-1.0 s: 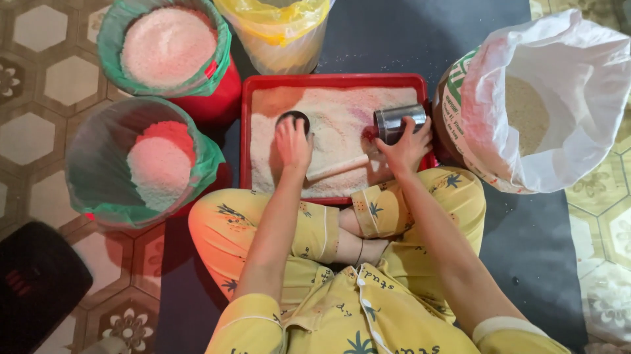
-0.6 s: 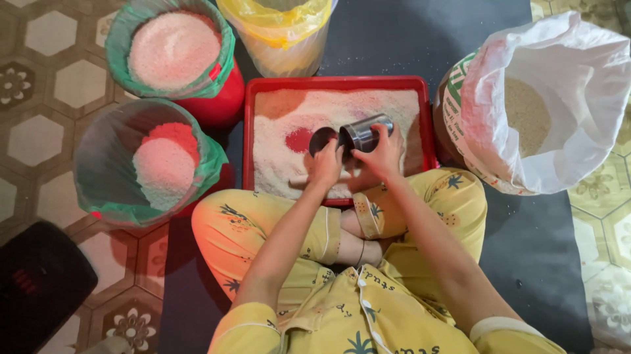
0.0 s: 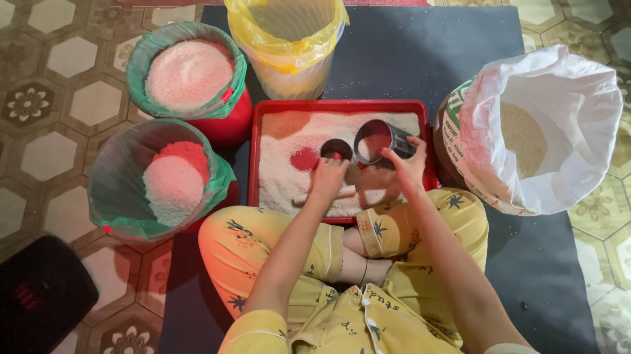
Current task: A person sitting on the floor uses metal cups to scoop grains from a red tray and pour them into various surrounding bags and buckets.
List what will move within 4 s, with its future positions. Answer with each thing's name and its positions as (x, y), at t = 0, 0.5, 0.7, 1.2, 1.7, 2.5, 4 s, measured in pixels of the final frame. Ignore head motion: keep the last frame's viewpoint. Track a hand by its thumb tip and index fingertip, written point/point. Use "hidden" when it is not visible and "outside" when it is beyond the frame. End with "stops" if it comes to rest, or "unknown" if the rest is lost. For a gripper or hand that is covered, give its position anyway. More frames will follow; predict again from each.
large metal cup: (385, 144) (381, 121) (372, 121) (378, 128) (404, 141) (383, 143) (380, 141)
small metal cup: (336, 153) (337, 154) (337, 154) (337, 154) (337, 154) (327, 147) (149, 207)
white leveling stick: (327, 196) (327, 192) (329, 194) (331, 172) (344, 159) (338, 176) (338, 176)
left hand: (343, 165)/(345, 164) (338, 187)/(334, 178) (332, 198)/(331, 181) (329, 179)/(327, 167) (343, 161)/(345, 155) (347, 161)/(311, 133) (160, 225)/(118, 190)
right hand: (378, 147)/(406, 136) (362, 149)/(391, 118) (356, 153)/(377, 121) (367, 160)/(378, 131) (379, 159)/(409, 138) (387, 148)/(409, 144) (377, 206)/(385, 191)

